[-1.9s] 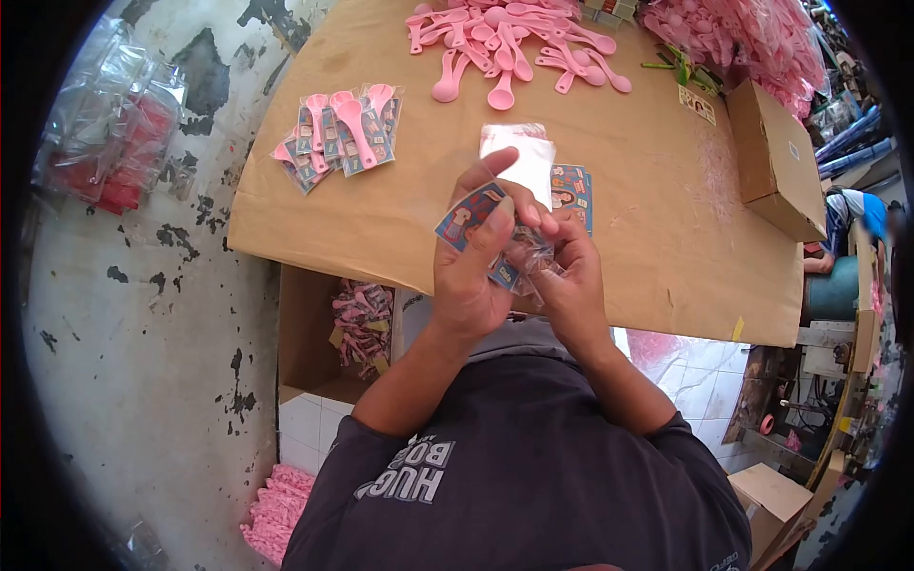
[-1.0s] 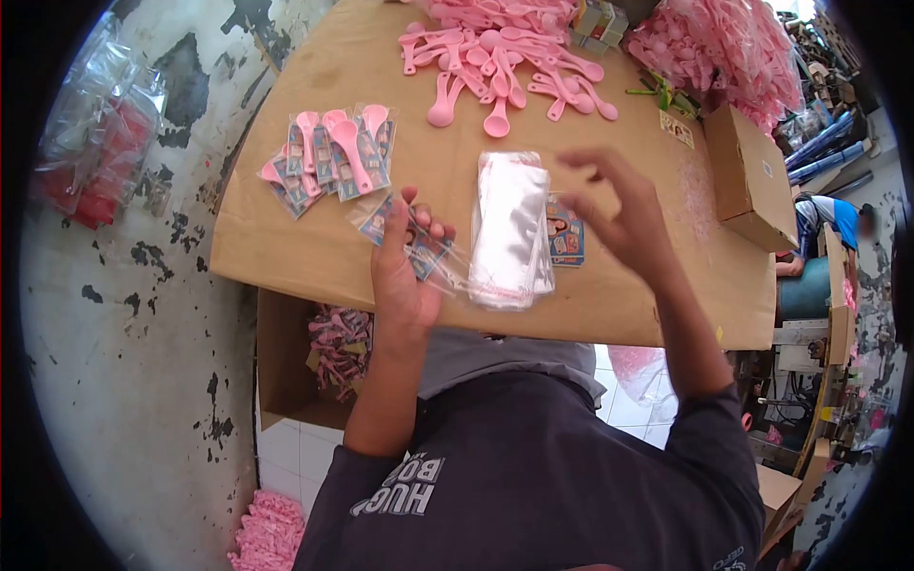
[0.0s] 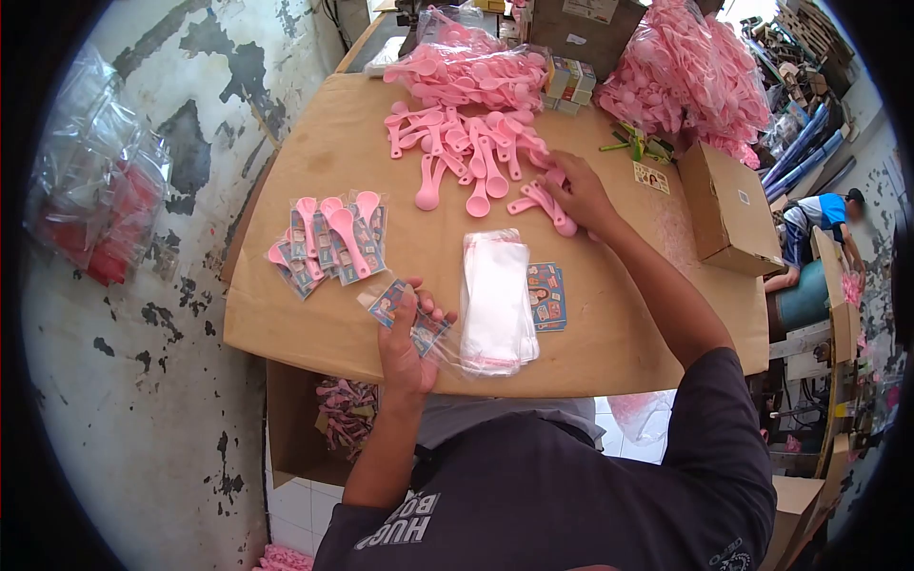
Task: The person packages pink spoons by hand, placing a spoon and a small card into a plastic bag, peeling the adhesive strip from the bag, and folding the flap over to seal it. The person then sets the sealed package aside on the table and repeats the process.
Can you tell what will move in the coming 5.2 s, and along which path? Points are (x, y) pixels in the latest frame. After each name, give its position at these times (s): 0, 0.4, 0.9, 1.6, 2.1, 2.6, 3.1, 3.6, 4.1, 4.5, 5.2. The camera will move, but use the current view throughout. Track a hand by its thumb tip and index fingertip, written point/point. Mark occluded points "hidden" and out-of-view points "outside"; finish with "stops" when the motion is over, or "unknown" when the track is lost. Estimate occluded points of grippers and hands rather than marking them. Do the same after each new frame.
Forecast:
pile of loose pink spoons: (478, 154) (477, 165) (482, 160) (481, 166) (479, 156) (513, 182) (520, 187) (536, 178) (544, 167) (549, 186) (545, 181)
right hand: (542, 177)/(545, 155) (549, 188)/(554, 176) (505, 120)/(503, 106) (495, 125)/(502, 121) (375, 137)/(382, 106) (460, 134)/(453, 120) (485, 151)/(470, 136) (507, 186)/(495, 182) (449, 125)/(445, 107) (488, 144)/(483, 136) (575, 203)/(571, 183)

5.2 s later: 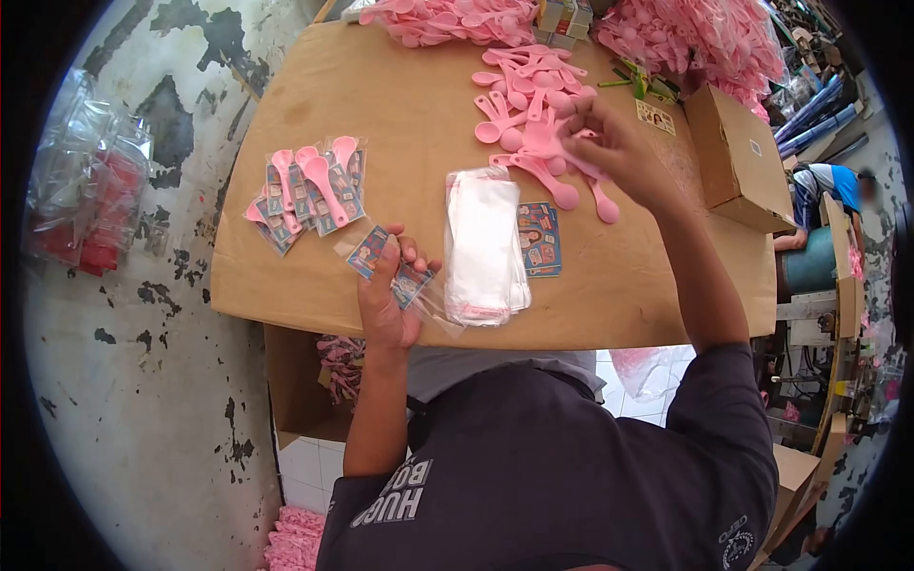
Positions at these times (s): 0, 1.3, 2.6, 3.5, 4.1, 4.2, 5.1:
blue printed card: (388, 266) (380, 268) (380, 267) (439, 246) (468, 255) (468, 255) (518, 298)
clear plastic bag: (396, 273) (386, 273) (388, 272) (453, 255) (477, 263) (478, 264) (518, 290)
pink plastic spoon: (576, 133) (699, 234) (668, 255) (470, 263) (462, 242) (461, 243) (519, 259)
left hand: (387, 244)/(397, 223) (381, 243)/(391, 224) (381, 242)/(390, 223) (402, 226)/(436, 195) (452, 216)/(477, 200) (451, 215)/(478, 199) (524, 263)/(523, 238)
right hand: (568, 137)/(564, 115) (710, 249)/(713, 247) (706, 253)/(707, 251) (531, 290)/(531, 274) (550, 301)/(554, 289) (567, 287)/(569, 269) (546, 275)/(553, 223)

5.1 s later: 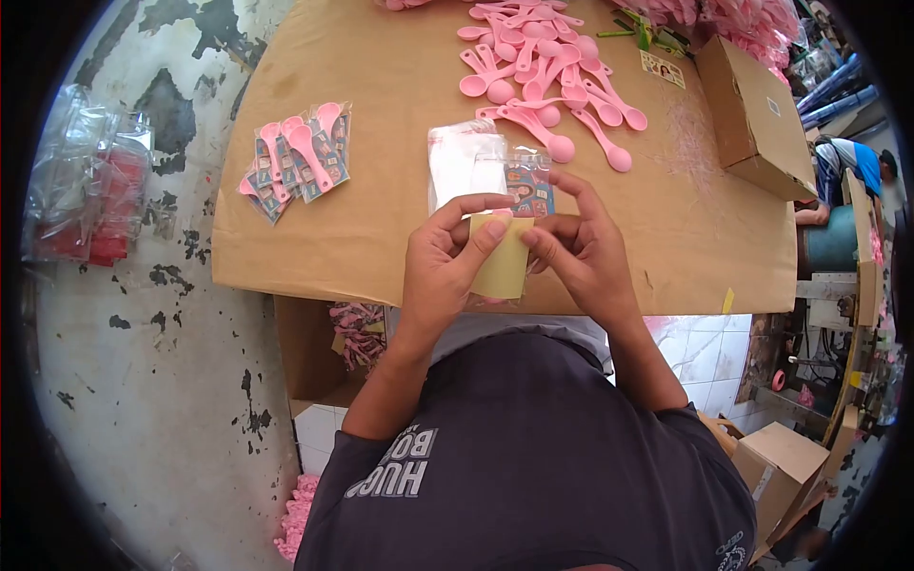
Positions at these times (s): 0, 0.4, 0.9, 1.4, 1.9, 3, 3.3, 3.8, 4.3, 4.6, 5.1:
blue printed card: (500, 257) (500, 274) (514, 281) (496, 263) (491, 259) (498, 267) (504, 260) (360, 162) stops
clear plastic bag: (500, 248) (501, 263) (515, 272) (495, 259) (491, 255) (498, 267) (504, 260) (360, 159) stops
pink plastic spoon: (500, 214) (500, 217) (499, 221) (499, 225) hidden hidden (499, 218) (356, 155) stops
blue printed card: (531, 183) (531, 183) (531, 183) (531, 183) (531, 183) (531, 183) (531, 183) (531, 183) (531, 183) (516, 197) (571, 232)
stack of blue printed cards: (533, 186) (533, 186) (533, 186) (533, 186) (533, 186) (533, 186) (533, 186) (533, 186) (533, 186) (515, 200) (571, 235)
left hand: (501, 217)/(503, 191) (507, 243)/(494, 179) (522, 258)/(516, 195) (491, 227)/(496, 208) (465, 221)/(477, 204) (465, 242)/(450, 200) (485, 258)/(483, 213) (316, 201)/(323, 174) (459, 214)/(425, 218) (448, 207)/(421, 214) (433, 204)/(423, 217)
right hand: (526, 231)/(536, 175) (527, 199)/(524, 175) (554, 189)/(555, 172) (600, 210)/(593, 208) (518, 226)/(511, 218) (519, 233)/(530, 195) (511, 237)/(525, 184) (563, 200)/(583, 186) (521, 186)/(538, 150) (518, 185)/(512, 156) (580, 223)/(556, 202)

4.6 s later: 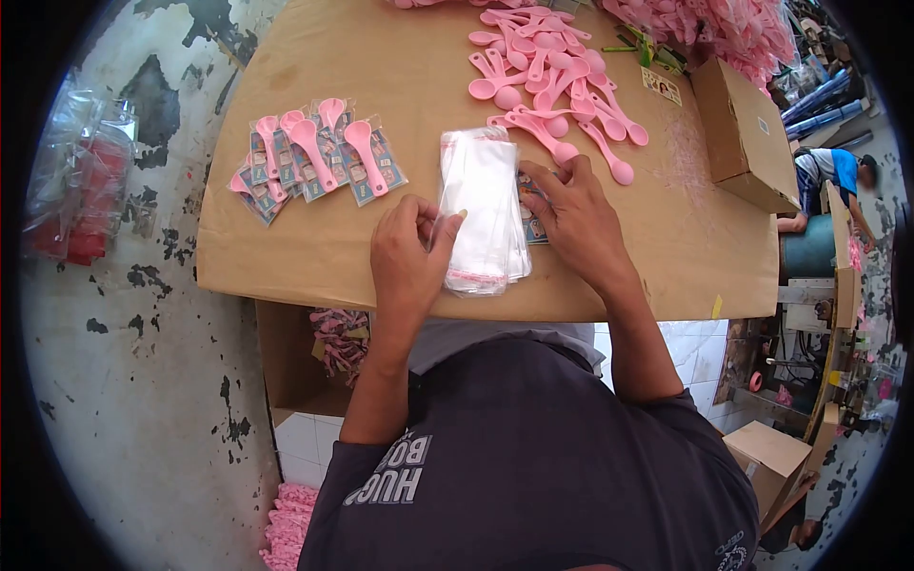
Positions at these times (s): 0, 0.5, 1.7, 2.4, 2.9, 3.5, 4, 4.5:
blue printed card: (533, 207) (585, 243) (587, 221) (534, 267) (486, 238) (497, 269) (462, 271) (358, 263)
clear plastic bag: (477, 210) (475, 210) (431, 225) (475, 228) (482, 230) (512, 264) (511, 287) (368, 256)
stack of blue printed cards: (533, 210) (586, 246) hidden (599, 243) stops
left hand: (460, 214)/(432, 220) (446, 210)/(433, 223) (417, 207)/(410, 184) (477, 218)/(479, 193) (490, 237)/(488, 209) (453, 238)/(422, 170) (484, 233)/(489, 178) (343, 215)/(358, 188)
right hand: (531, 195)/(526, 165) (588, 234)/(566, 213) (597, 232)/(590, 218) (535, 263)/(527, 254) (528, 242)/(526, 229) (517, 256)/(524, 258) (505, 264)/(527, 240) (593, 161)/(597, 144)

